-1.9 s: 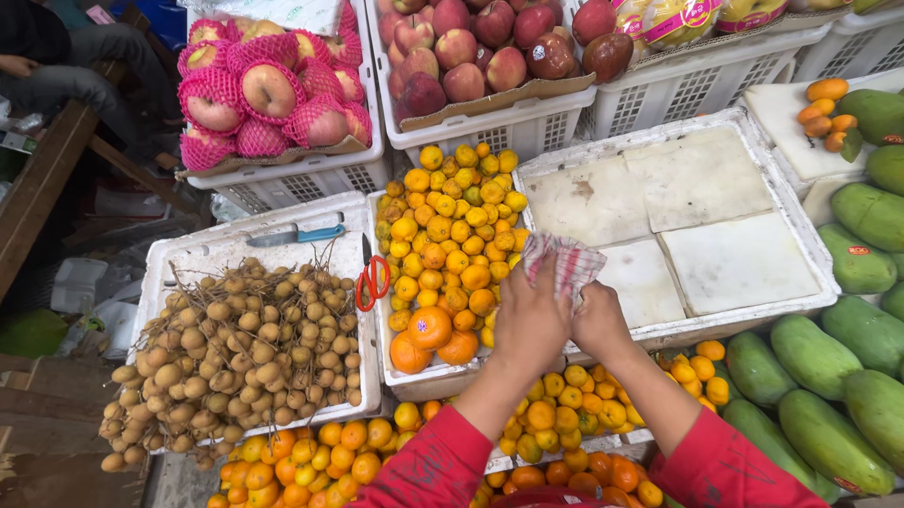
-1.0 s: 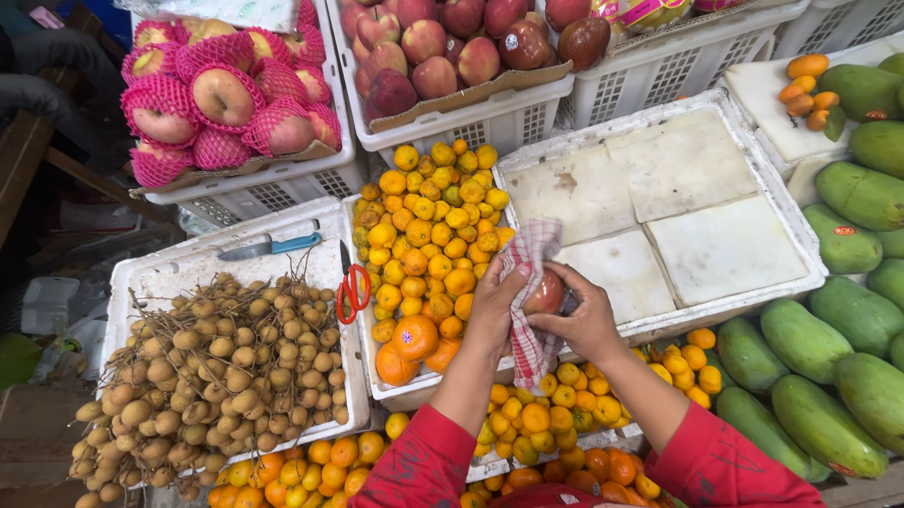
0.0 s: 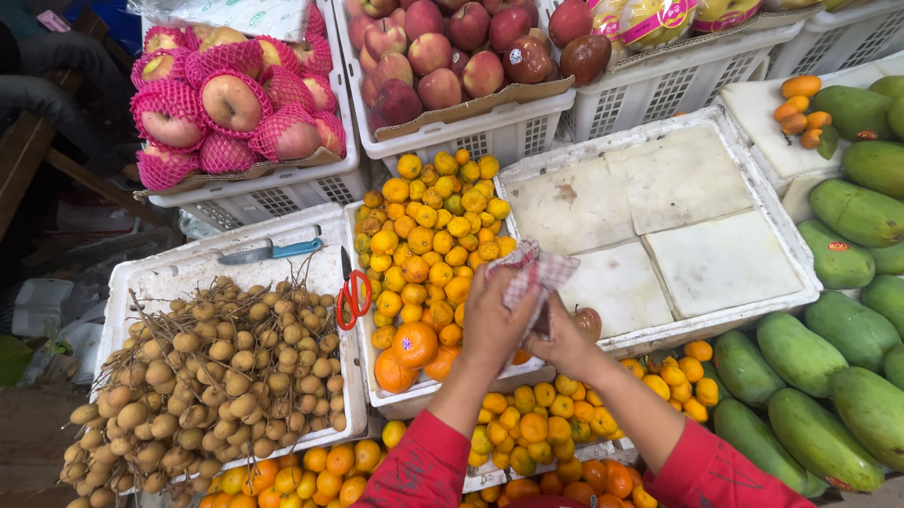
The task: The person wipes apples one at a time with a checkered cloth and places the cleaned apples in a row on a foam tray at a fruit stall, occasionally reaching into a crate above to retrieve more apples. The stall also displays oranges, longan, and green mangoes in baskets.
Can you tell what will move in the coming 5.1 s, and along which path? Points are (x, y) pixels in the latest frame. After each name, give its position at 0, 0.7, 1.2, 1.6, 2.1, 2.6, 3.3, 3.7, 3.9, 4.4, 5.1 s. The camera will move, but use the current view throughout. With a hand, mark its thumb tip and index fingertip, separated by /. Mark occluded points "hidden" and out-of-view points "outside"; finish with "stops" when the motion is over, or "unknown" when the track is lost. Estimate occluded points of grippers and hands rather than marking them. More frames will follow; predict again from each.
red and white checkered cloth: (534, 278) (507, 287) (508, 293) (506, 295) (491, 300) (517, 293) (482, 293) (438, 300) (426, 306) (403, 301) (518, 288)
red apple: hidden (529, 314) (526, 310) (519, 319) (506, 320) (529, 314) (552, 281) (561, 292) stops
dark red apple: (398, 103) (398, 103) (398, 103) (398, 103) (398, 103) (398, 103) (398, 103) (398, 103) (399, 101) (448, 162) (528, 308)
left hand: (533, 294)/(521, 279) (504, 288)/(497, 264) (515, 285)/(513, 273) (510, 296)/(507, 279) (487, 300)/(491, 294) (508, 289)/(498, 269) (470, 288)/(465, 274) (429, 302)/(427, 288) (414, 308)/(410, 295) (380, 287)/(381, 266) (516, 280)/(515, 270)
right hand: (524, 338)/(523, 280) (511, 341)/(529, 284) (524, 337)/(529, 273) (516, 344)/(522, 285) (511, 356)/(512, 296) (524, 338)/(533, 291) (546, 308)/(559, 262) (532, 228)/(552, 190) (416, 137)/(426, 69) (493, 150)/(466, 148) (518, 331)/(523, 293)

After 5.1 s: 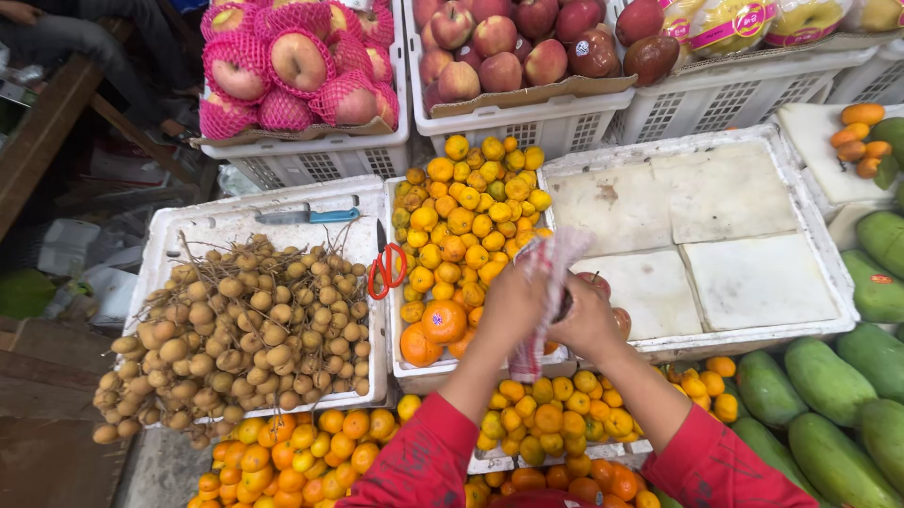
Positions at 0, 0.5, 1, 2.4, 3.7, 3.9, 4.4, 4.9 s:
red and white checkered cloth: (548, 282) (546, 284) (564, 286) (543, 278) (524, 273) (539, 276) (522, 272) (525, 265)
left hand: (548, 273)/(546, 264) (557, 292)/(543, 254) (560, 286)/(541, 272) (550, 302)/(522, 265) (526, 279)/(527, 260) stops
right hand: (540, 326)/(548, 289) (540, 330)/(552, 288) (544, 333)/(560, 291) (540, 333)/(546, 291) (523, 338)/(547, 275) (536, 331)/(547, 277) (528, 327)/(542, 270) (539, 334)/(551, 277)

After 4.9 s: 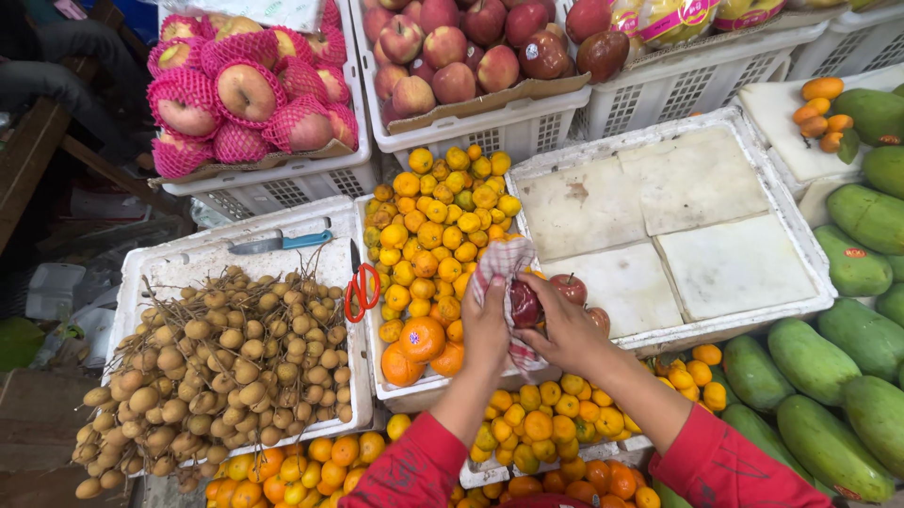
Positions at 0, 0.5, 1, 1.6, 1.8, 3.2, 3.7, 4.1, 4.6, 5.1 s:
red and white checkered cloth: (503, 271) (496, 266) (548, 279) (482, 278) (475, 279) (531, 280) (548, 268) (575, 284) (539, 303) (521, 287)
dark red apple: (524, 302) (550, 296) (553, 309) (641, 303) (631, 300) stops
red and yellow apple: (412, 96) (412, 96) (412, 96) (412, 96) (412, 96) hidden (551, 310) (551, 317) (550, 326) (543, 314)
left hand: (500, 285)/(503, 272) (491, 264)/(494, 254) (528, 283)/(526, 270) (465, 262)/(473, 259) (461, 273)/(464, 268) (523, 295)/(518, 251) (566, 276)/(569, 257) (573, 320)/(556, 279) (537, 305)/(533, 285) (523, 289)/(521, 276)
right hand: (523, 339)/(529, 281) (537, 326)/(551, 272) (537, 333)/(552, 278) (650, 309)/(662, 300) (651, 293)/(665, 268) (526, 311)/(525, 264) (545, 335)/(552, 281) (560, 345)/(556, 311) (543, 354)/(555, 301) (537, 345)/(550, 281)

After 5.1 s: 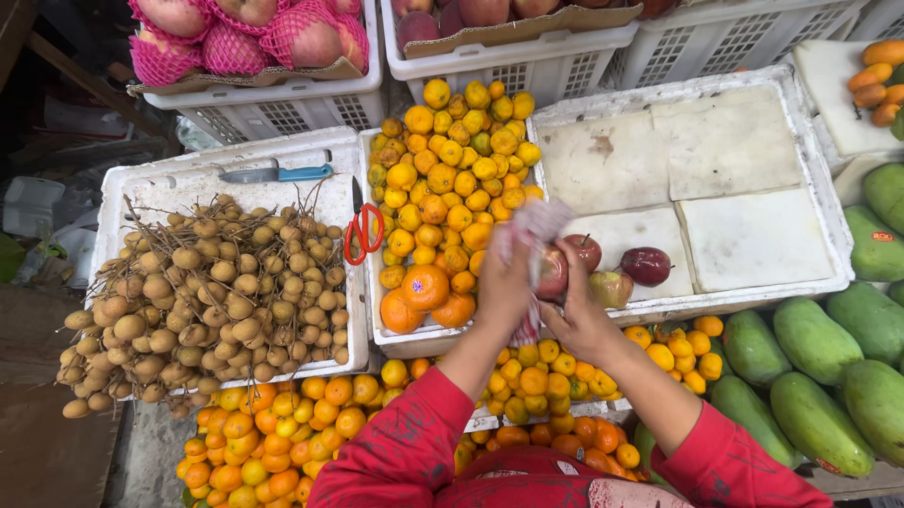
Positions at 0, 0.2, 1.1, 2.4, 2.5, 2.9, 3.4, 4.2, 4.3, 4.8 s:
red and white checkered cloth: (530, 243) (574, 252) (535, 237) (542, 300) (541, 312) (540, 254) (570, 249) (543, 297) (540, 279) (541, 259)
red and yellow apple: (551, 272) (557, 274) (576, 280) (561, 301) (564, 296) (571, 264) (564, 277) (554, 294) (554, 284) (550, 283)
left hand: (532, 245)/(530, 231) (541, 255)/(534, 231) (542, 256)/(538, 232) (558, 275)/(557, 268) (543, 260)/(557, 265) (543, 254)/(529, 234) (568, 254)/(563, 223) (553, 260)/(559, 261) (545, 258)/(545, 255) (542, 258)/(532, 249)
right hand: (539, 303)/(561, 239) (548, 308)/(561, 255) (557, 312)/(561, 261) (548, 326)/(552, 285) (558, 333)/(554, 270) (550, 289)/(581, 236) (536, 308)/(564, 262) (543, 319)/(554, 267) (541, 310)/(557, 260) (539, 309)/(554, 262)

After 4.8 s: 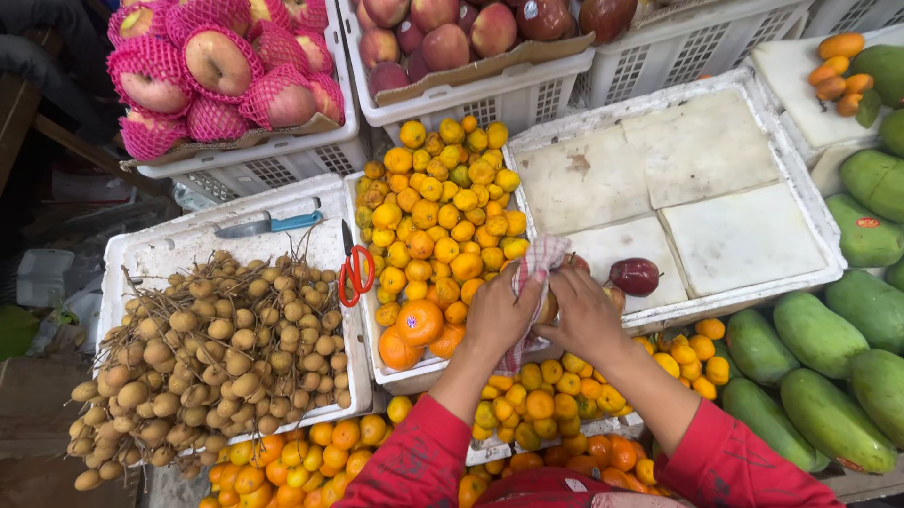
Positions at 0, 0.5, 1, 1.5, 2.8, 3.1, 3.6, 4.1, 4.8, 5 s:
red and white checkered cloth: (535, 278) (546, 266) (536, 273) (554, 281) (506, 273) (486, 266) (464, 310) (455, 258) (578, 249) (593, 237)
red and yellow apple: (547, 302) (556, 289) (559, 296) hidden (669, 271) (690, 286) hidden hidden (692, 282) (692, 282)
red apple with yellow patch: (493, 30) (493, 30) (493, 30) (493, 30) (493, 30) (493, 30) (497, 29) (534, 112) (587, 282) (580, 282)
left hand: (535, 277)/(526, 269) (547, 254)/(553, 255) (527, 272)/(535, 271) (557, 291)/(535, 264) (506, 270)/(502, 242) (485, 273)/(475, 242) (464, 323)/(456, 279) (449, 256)/(443, 222) (583, 261)/(589, 244) (569, 262)/(555, 216)
right hand: (540, 328)/(549, 280) (552, 315)/(559, 270) (538, 327)/(549, 270) (542, 320)/(548, 272) (638, 297)/(671, 253) (679, 291)/(715, 256) (512, 41)/outside (575, 100)/(547, 97) (568, 302)/(587, 248) (560, 300)/(572, 255)

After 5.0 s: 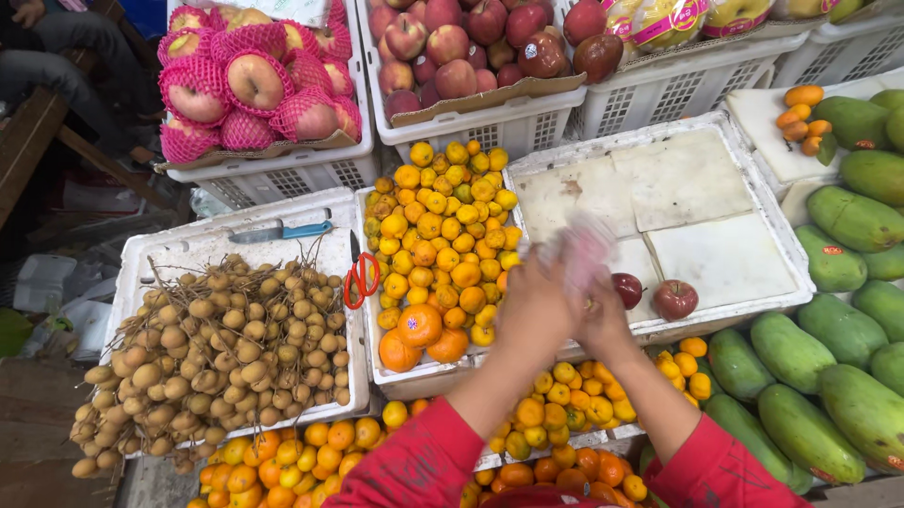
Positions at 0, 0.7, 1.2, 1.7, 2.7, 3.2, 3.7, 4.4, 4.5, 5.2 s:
red and white checkered cloth: (583, 254) (536, 284) (539, 277) (510, 316) (510, 280) (479, 281) (499, 285) (503, 290) (490, 279) (505, 295)
red apple with yellow patch: (571, 295) (550, 296) (549, 297) (521, 310) (534, 294) (508, 291) (520, 298) (520, 293) (507, 295) (523, 305)
left hand: (561, 278)/(549, 234) (536, 289)/(524, 260) (538, 290)/(527, 259) (490, 287)/(526, 288) (524, 270)/(520, 261) (486, 269)/(479, 247) (486, 276)/(476, 248) (485, 271)/(482, 254) (490, 270)/(492, 258) (508, 286)/(512, 273)
right hand: (553, 316)/(564, 274) (541, 319)/(556, 268) (533, 314)/(538, 269) (515, 338)/(523, 278) (531, 317)/(540, 270) (501, 324)/(513, 268) (514, 329)/(517, 269) (517, 324)/(519, 271) (501, 321)/(510, 261) (520, 337)/(531, 274)

